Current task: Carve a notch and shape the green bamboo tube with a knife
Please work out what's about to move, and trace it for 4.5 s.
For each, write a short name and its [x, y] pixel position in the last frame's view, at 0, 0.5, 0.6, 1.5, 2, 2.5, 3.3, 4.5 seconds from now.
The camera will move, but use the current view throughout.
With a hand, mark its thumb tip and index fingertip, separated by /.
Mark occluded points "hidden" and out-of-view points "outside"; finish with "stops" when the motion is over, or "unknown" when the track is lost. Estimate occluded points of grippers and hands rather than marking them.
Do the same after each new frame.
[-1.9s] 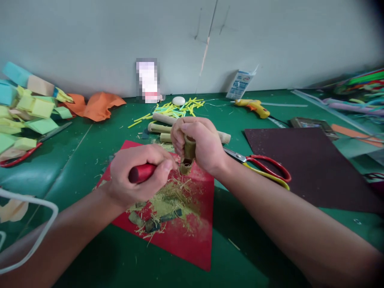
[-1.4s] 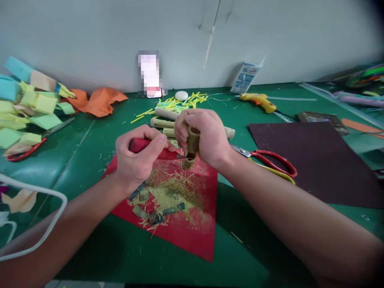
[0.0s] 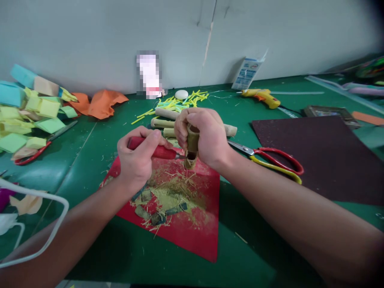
red-handled carving knife: [159, 150] [155, 154] [151, 154] [158, 152] [161, 161] [163, 176] [177, 176] [177, 178]
left hand: [159, 132]/[160, 145] [153, 134]/[159, 149] [149, 136]/[158, 150] [154, 138]/[157, 144] [158, 164]/[167, 154] [165, 178]/[178, 166] [179, 177]/[185, 159] [179, 179]/[188, 159]

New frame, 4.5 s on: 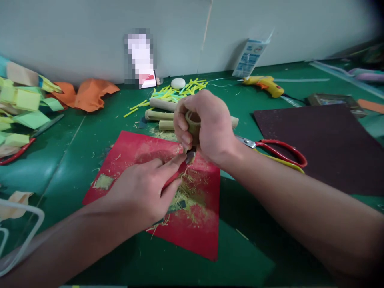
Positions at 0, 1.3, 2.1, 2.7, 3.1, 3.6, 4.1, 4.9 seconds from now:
red-handled carving knife: [174, 175] [163, 176] [172, 175] [162, 174] [172, 178] [170, 170] [170, 163] [165, 155]
notched green bamboo tube: [193, 134] [192, 136] [192, 135] [191, 136] [193, 133] [200, 124] [205, 121] [210, 118]
left hand: [176, 177]/[186, 154] [166, 176]/[180, 160] [176, 177]/[183, 155] [169, 176]/[180, 162] [178, 177]/[185, 156] [182, 172]/[188, 148] [185, 165]/[183, 142] [180, 154]/[181, 138]
right hand: [177, 101]/[188, 130] [176, 104]/[190, 133] [177, 100]/[186, 129] [176, 98]/[186, 130] [182, 97]/[187, 128] [197, 78]/[199, 111] [214, 79]/[213, 102] [240, 68]/[226, 98]

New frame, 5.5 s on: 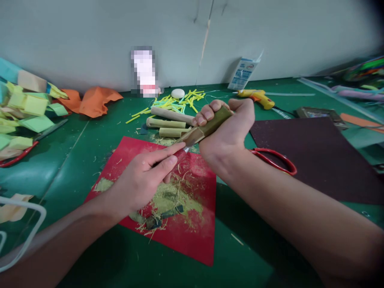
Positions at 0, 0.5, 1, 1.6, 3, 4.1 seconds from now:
red-handled carving knife: [166, 158] [166, 153] [164, 159] [166, 170] stops
notched green bamboo tube: [208, 127] [208, 122] [197, 133] [193, 133] [189, 147] [190, 145]
left hand: [177, 156]/[181, 144] [174, 157]/[174, 141] [159, 163]/[170, 147] [169, 170]/[177, 153] stops
right hand: [229, 98]/[226, 110] [240, 80]/[217, 106] [199, 100]/[193, 107] [189, 110]/[182, 107] [177, 102]/[192, 124] [181, 106]/[193, 125]

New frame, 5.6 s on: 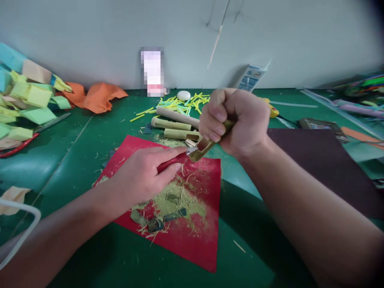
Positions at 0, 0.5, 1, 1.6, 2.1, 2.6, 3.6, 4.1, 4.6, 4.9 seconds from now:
red-handled carving knife: [171, 163] [167, 178] [169, 175] [171, 173] [165, 175] [172, 171] [170, 171] [171, 173] [167, 169] [168, 166]
notched green bamboo tube: [209, 140] [202, 154] [198, 154] [196, 153] [199, 152] [199, 151] [200, 149] stops
left hand: [180, 165]/[186, 147] [173, 179]/[183, 165] [170, 177]/[179, 162] [171, 175]/[180, 156] [168, 176]/[181, 160] [171, 174]/[181, 154] [170, 174]/[180, 155] [172, 175]/[181, 156] [166, 173]/[178, 153] [167, 170]/[178, 153]
right hand: [212, 106]/[226, 118] [202, 119]/[207, 135] [198, 111]/[206, 130] [194, 115]/[204, 134] [194, 109]/[203, 138] [192, 103]/[204, 129] [185, 102]/[200, 133] [191, 97]/[202, 134] [188, 95]/[203, 133] [196, 97]/[209, 131]

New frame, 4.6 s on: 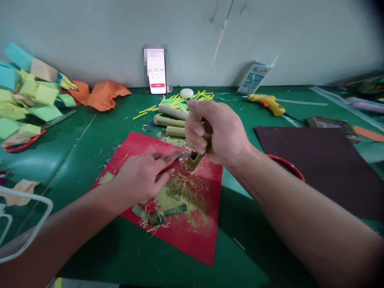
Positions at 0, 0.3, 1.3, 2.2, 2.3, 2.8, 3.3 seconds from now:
red-handled carving knife: [169, 166] [169, 164] [164, 153] [178, 146] [176, 151] [169, 149] [169, 146]
notched green bamboo tube: [202, 146] [202, 146] [213, 147] [213, 145] [213, 145] [213, 147] [213, 149]
left hand: [168, 170]/[180, 151] [169, 167]/[179, 150] [178, 153]/[181, 151] [200, 154]/[199, 151] [199, 156]/[203, 160] [199, 147]/[202, 159] [194, 147]/[197, 156]
right hand: [189, 92]/[204, 131] [197, 94]/[209, 128] [221, 72]/[211, 123] [217, 83]/[213, 120] [219, 80]/[213, 120] [209, 89]/[211, 124] [208, 93]/[211, 127]

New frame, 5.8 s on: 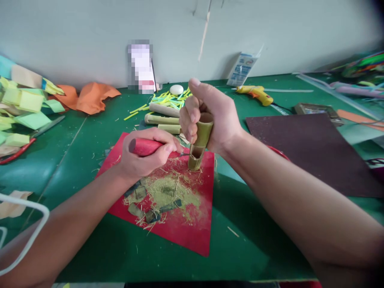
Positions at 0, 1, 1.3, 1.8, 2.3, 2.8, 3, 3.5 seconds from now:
red-handled carving knife: [155, 149] [165, 153] [147, 144] [145, 127] [154, 136] [150, 145] [157, 154] [160, 165]
notched green bamboo tube: [200, 140] [201, 138] [199, 137] [196, 132] [192, 140] [189, 144] [188, 144] [191, 139]
left hand: [173, 145]/[177, 150] [167, 133]/[167, 143] [156, 128]/[167, 140] [166, 114]/[167, 123] [171, 122]/[181, 134] [168, 138]/[178, 146] [177, 147]/[185, 158] [179, 165]/[186, 174]
right hand: [194, 65]/[197, 117] [203, 69]/[204, 115] [205, 71]/[202, 109] [192, 85]/[193, 107] [188, 110]/[185, 111] [185, 112]/[181, 112] [180, 112]/[182, 111] [181, 109]/[179, 119]

